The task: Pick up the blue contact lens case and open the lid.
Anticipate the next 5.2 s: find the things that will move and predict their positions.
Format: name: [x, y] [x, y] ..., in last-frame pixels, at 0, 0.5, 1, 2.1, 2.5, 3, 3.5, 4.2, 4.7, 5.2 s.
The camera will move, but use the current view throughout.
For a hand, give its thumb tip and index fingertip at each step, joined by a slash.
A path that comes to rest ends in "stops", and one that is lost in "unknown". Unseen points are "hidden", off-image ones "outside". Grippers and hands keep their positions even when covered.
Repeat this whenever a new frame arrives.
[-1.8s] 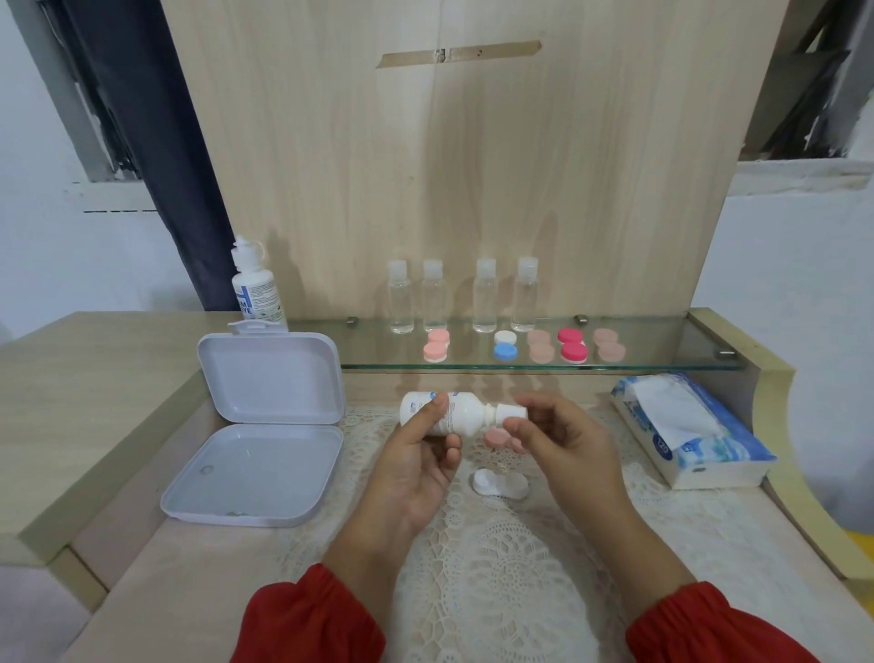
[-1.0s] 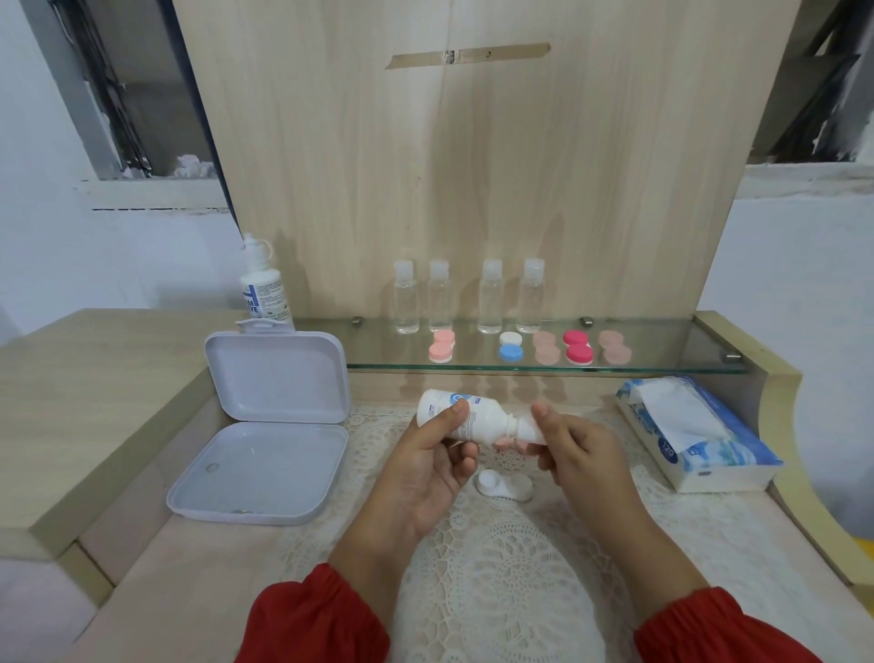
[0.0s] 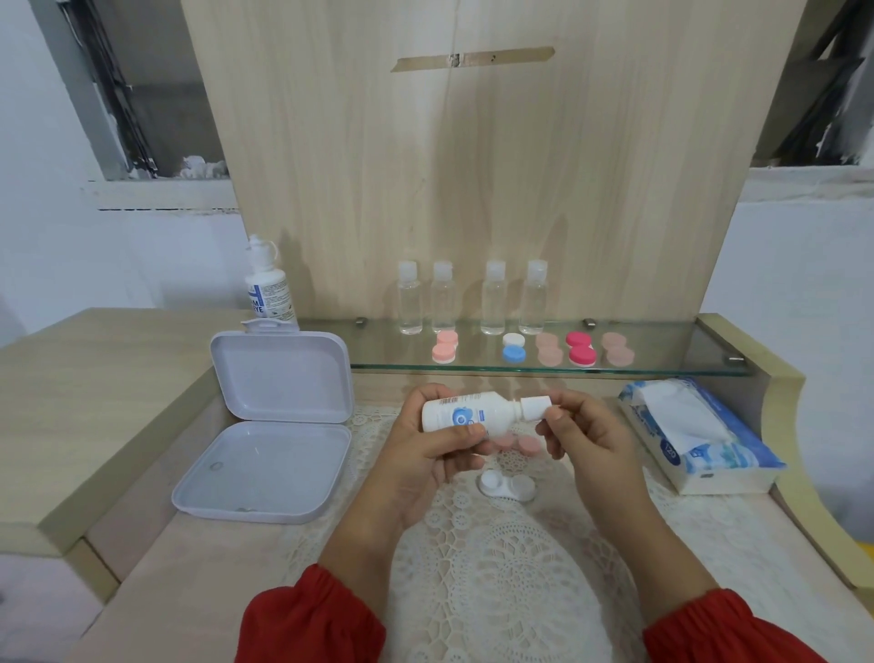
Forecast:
small white solution bottle: [481, 414] [485, 428] [429, 406] stops
pink lens case cap: [504, 442] [504, 442] [504, 442] [478, 464] [500, 472] [502, 476] stops
left hand: [487, 439]/[460, 399] [487, 461]/[483, 398] [457, 431]/[426, 399] [483, 459]/[490, 430] [507, 473]/[511, 455] [514, 481]/[514, 459] [505, 479]/[512, 447] [501, 479]/[520, 452] [513, 476]/[511, 457] [505, 475]/[516, 449]
right hand: [550, 413]/[538, 400] [550, 399]/[540, 433] [511, 497]/[518, 474] [521, 490]/[527, 482] stops

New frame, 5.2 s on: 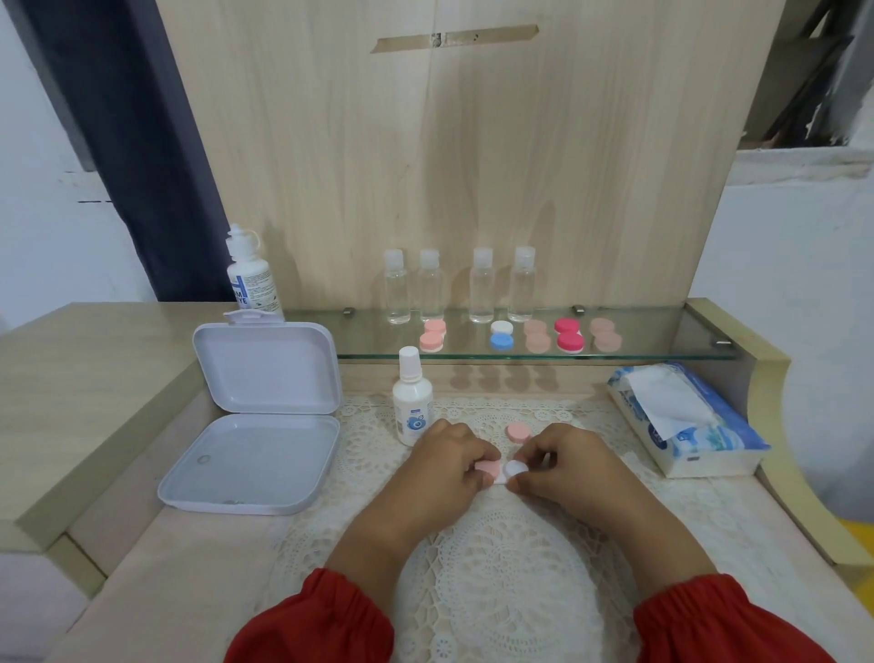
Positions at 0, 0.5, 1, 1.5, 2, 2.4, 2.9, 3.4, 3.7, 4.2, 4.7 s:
pink lens case cap: [518, 432] [518, 432] [518, 432] [525, 438] [519, 455] [514, 469] stops
left hand: [494, 462]/[505, 437] [500, 466]/[504, 448] [497, 468]/[498, 453] stops
right hand: [504, 478]/[511, 465] [504, 481]/[512, 469] [502, 480]/[509, 469] [546, 437]/[519, 427] [514, 467]/[509, 439] [505, 475]/[501, 444] [509, 477]/[496, 426] [501, 477]/[499, 421] [507, 473]/[499, 418] [495, 484]/[494, 422] [502, 479]/[497, 425]

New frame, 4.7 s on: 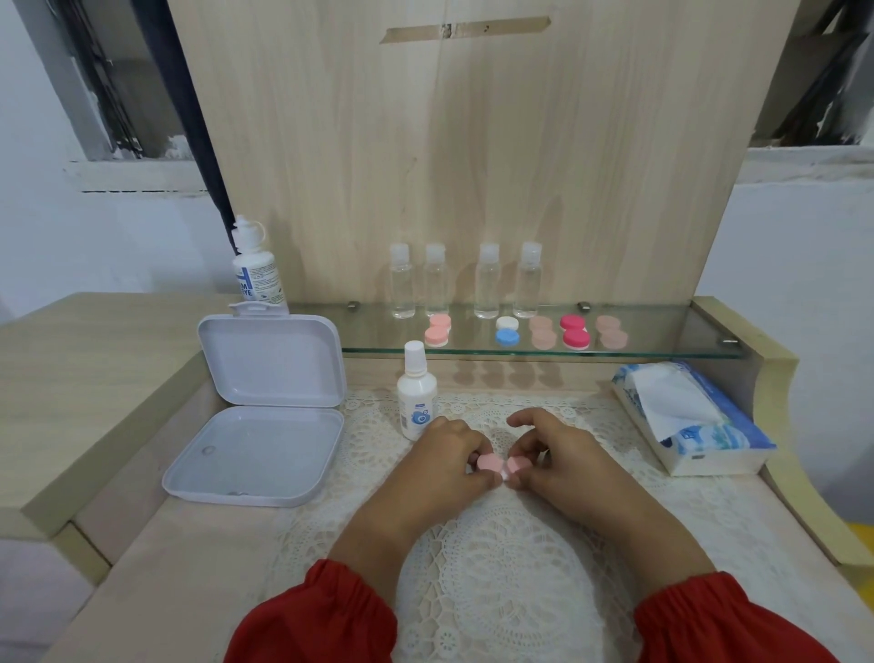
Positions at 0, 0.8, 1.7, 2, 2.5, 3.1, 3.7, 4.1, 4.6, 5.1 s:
white contact lens case base: [504, 472] [505, 471] [505, 472] [503, 472] [504, 471] [504, 471] [503, 471] [502, 468] [495, 418] [473, 331]
pink lens case cap: [490, 462] [491, 462] [490, 462] [490, 462] [489, 463] [490, 462] [489, 462] [488, 460] [484, 401] [474, 319]
pink lens case cap: [518, 465] [518, 464] [516, 466] [514, 465] [517, 463] [518, 463] [517, 463] [516, 462] [503, 422] [473, 332]
left hand: [506, 465]/[500, 450] [504, 464]/[497, 448] [505, 464]/[499, 451] [505, 464]/[500, 450] [505, 465]/[500, 450] [504, 467]/[498, 451] [501, 467]/[500, 449] [501, 465]/[498, 447] [448, 452]/[452, 427] [446, 452]/[451, 431]
right hand: [506, 475]/[501, 421] [517, 470]/[506, 414] [521, 471]/[497, 457] [510, 470]/[501, 456] [506, 472]/[502, 455] [507, 478]/[503, 456] [512, 476]/[500, 458] [519, 467]/[499, 446] [492, 433]/[505, 420] [465, 335]/[485, 331]

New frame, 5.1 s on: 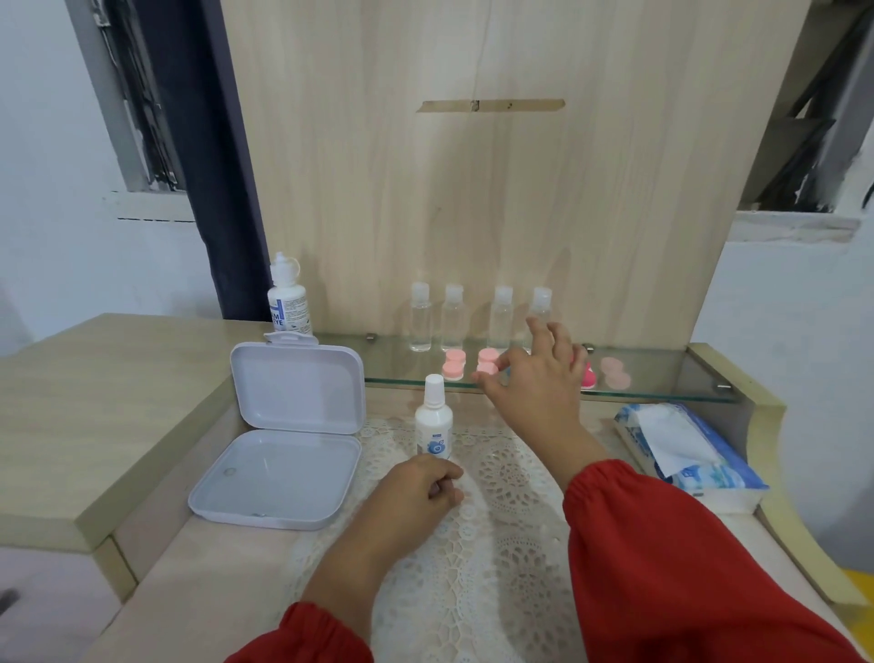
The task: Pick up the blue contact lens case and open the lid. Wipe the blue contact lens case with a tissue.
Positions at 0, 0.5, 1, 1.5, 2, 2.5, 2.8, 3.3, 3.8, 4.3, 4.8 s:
clear contact lens case base: [518, 372] [518, 372] [521, 371] [529, 469] [523, 502] stops
blue lens case cap: [518, 372] [518, 372] [523, 373] [538, 473] [534, 497] stops
white lens case cap: [518, 359] [518, 359] [517, 359] [520, 455] [512, 494] stops
left hand: [460, 482]/[464, 461] [460, 483]/[464, 460] [458, 483]/[463, 462] [462, 483]/[466, 464] [509, 489]/[524, 461] [522, 486]/[504, 471] [509, 489]/[516, 471] [519, 491]/[516, 462] [516, 492]/[516, 476] [513, 492]/[518, 469] [519, 496]/[514, 465]
right hand: [481, 371]/[498, 367] [497, 369]/[523, 348] [517, 370]/[535, 369] [532, 474]/[536, 464] [530, 493]/[519, 470] stops

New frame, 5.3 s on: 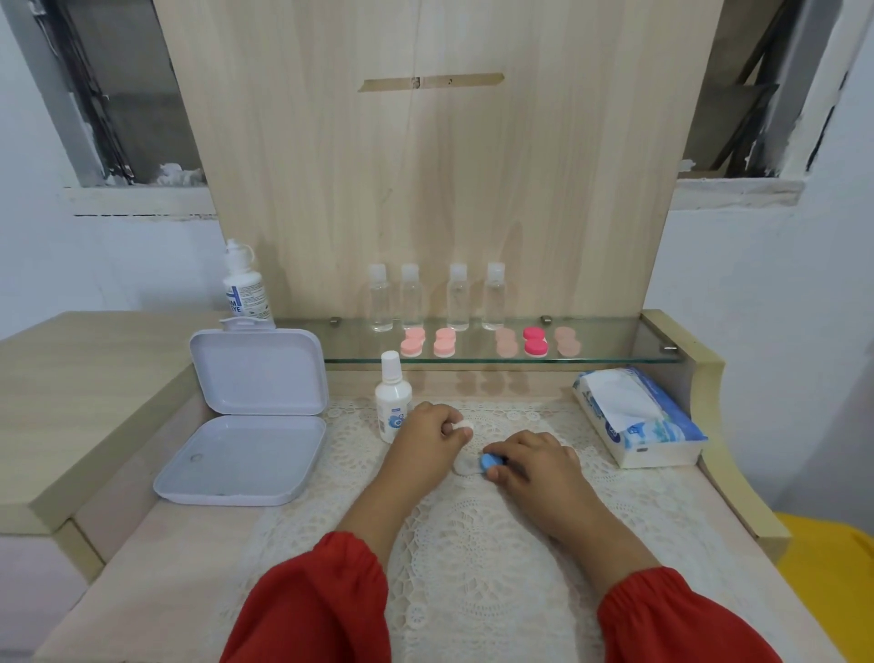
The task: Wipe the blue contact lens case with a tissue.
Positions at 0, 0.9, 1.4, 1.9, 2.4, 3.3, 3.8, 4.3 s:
clear contact lens case base: [475, 466] [476, 464] [477, 465] [476, 464] [474, 463] [413, 444] [283, 425] [281, 433]
blue lens case cap: [490, 462] [489, 460] [491, 459] [491, 460] [499, 444] [494, 437] stops
left hand: [467, 422]/[460, 413] [474, 463]/[468, 442] [473, 463]/[471, 445] [472, 463]/[469, 446] [472, 462]/[470, 445] [412, 450]/[407, 432] [273, 434]/[277, 411] [248, 464]/[267, 437]
right hand: [485, 456]/[477, 440] [471, 461]/[486, 446] [478, 459]/[492, 443] [480, 465]/[487, 441] [494, 448]/[490, 439] [508, 437]/[497, 422] stops

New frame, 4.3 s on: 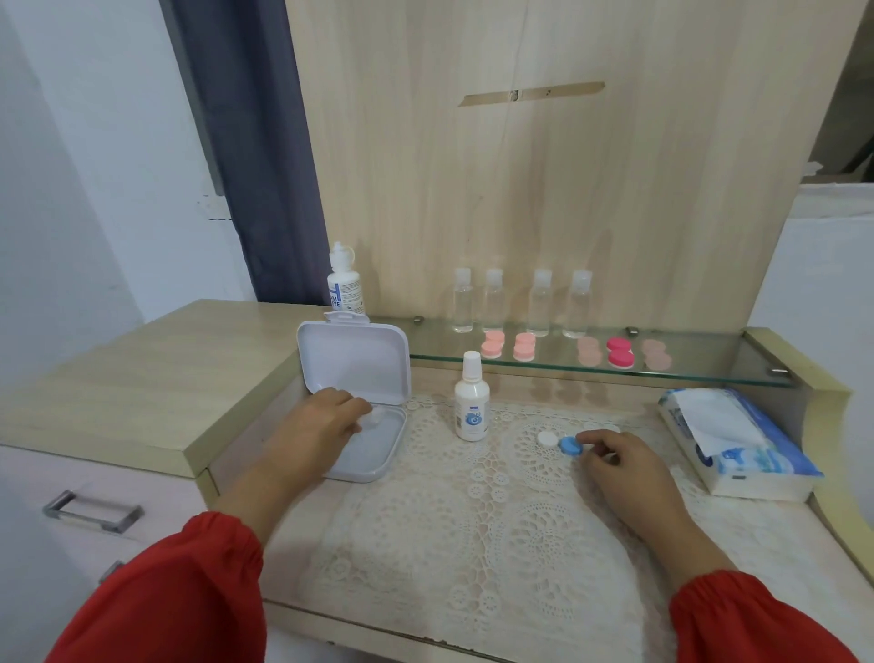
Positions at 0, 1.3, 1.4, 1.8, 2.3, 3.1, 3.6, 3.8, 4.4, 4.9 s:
clear contact lens case base: [369, 418] hidden hidden hidden hidden hidden hidden [533, 473] stops
white tissue: [718, 424] [718, 424] [718, 424] [726, 417] [694, 402] [663, 466] [563, 444] [512, 422] [540, 455] [509, 442]
left hand: [338, 443]/[356, 420] [595, 441]/[589, 417] [646, 428]/[636, 416] [704, 424]/[698, 408] [619, 374]/[642, 364] [649, 494]/[627, 485] [523, 437]/[555, 436] [498, 425]/[501, 430] [533, 464]/[544, 430] [519, 439]/[514, 418]
right hand: [590, 448]/[573, 434] [709, 433]/[717, 393] [712, 455]/[753, 413] [707, 465]/[765, 427] [708, 479]/[748, 438] [721, 458]/[750, 410] [683, 438]/[663, 410] [570, 470]/[563, 417] [545, 473]/[555, 419] [544, 473]/[554, 422]

